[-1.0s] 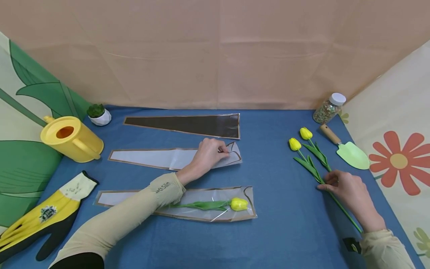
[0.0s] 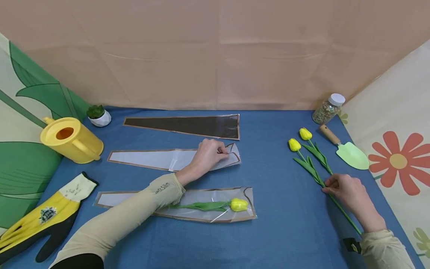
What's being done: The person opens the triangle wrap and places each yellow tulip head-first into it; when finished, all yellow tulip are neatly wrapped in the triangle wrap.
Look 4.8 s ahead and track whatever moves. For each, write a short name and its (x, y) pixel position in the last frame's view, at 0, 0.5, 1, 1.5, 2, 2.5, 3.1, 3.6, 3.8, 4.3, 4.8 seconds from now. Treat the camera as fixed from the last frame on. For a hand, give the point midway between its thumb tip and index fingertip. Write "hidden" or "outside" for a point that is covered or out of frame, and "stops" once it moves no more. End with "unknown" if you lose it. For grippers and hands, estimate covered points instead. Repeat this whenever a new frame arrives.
yellow tulip: (318, 177) (319, 172) (314, 155) (321, 150) (321, 143) (311, 142) (295, 147) (288, 149) (287, 149) (284, 150) (281, 151)
right hand: (322, 189) (321, 184) (313, 170) (310, 159) (308, 150) (292, 146) (276, 150) (271, 152) stops

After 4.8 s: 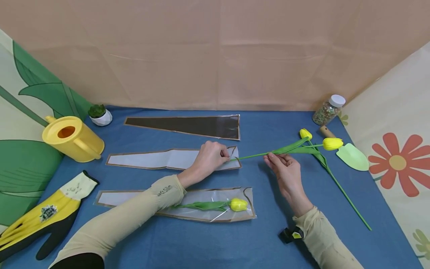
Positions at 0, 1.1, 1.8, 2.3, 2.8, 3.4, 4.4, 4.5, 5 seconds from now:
yellow tulip: (281, 151) (270, 153) (264, 154) (259, 154) (255, 155) (252, 155) (247, 156) (247, 156) (243, 154)
left hand: (227, 159) (230, 157) (231, 157) (232, 157) stops
right hand: (268, 153) (259, 155) (254, 156) (250, 156) (246, 157) (242, 158) (238, 158) (237, 158) (234, 159)

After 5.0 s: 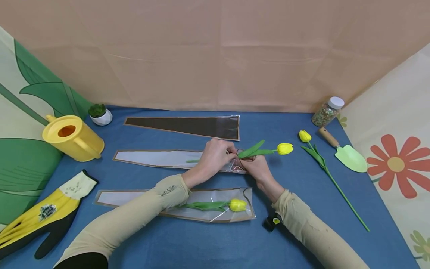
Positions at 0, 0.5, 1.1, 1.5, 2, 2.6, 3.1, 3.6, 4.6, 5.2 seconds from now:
yellow tulip: (243, 155) (241, 154) (240, 153) (237, 162) (238, 165) (238, 165) (238, 165) (238, 165) (240, 161) (238, 159)
right hand: (234, 160) (233, 159) (233, 159) (236, 157) (259, 154) (273, 172) (270, 172) (270, 169) (269, 163) (266, 161)

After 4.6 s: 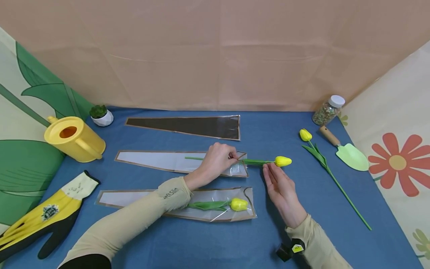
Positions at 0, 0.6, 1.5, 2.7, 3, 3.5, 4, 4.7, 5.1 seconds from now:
yellow tulip: (241, 161) (239, 158) (230, 159) (219, 159) (217, 159) (211, 158) (211, 156) (209, 159) (209, 159)
right hand: (270, 162) (266, 160) (257, 156) (245, 157) (243, 156) (240, 156) (239, 159) (259, 155) (266, 151)

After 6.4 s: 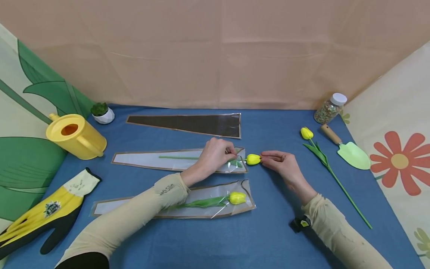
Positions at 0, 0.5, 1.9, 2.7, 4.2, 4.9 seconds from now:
yellow tulip: (210, 158) (203, 159) (190, 160) stops
left hand: (234, 157) (234, 157) (233, 155) (233, 151) (226, 127) (229, 129)
right hand: (260, 156) (254, 156) (237, 158) (253, 141) (240, 122) (234, 123)

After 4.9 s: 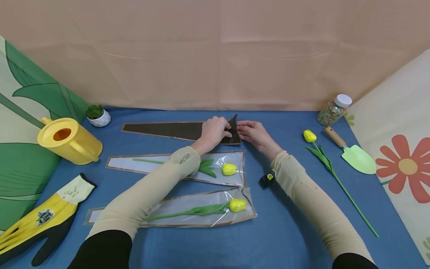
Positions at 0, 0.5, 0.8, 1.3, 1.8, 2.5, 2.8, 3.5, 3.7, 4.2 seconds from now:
right hand: (235, 125) (232, 126) (233, 128) (234, 128) (243, 128) (290, 133) (311, 139) (334, 168) (332, 175) (331, 177)

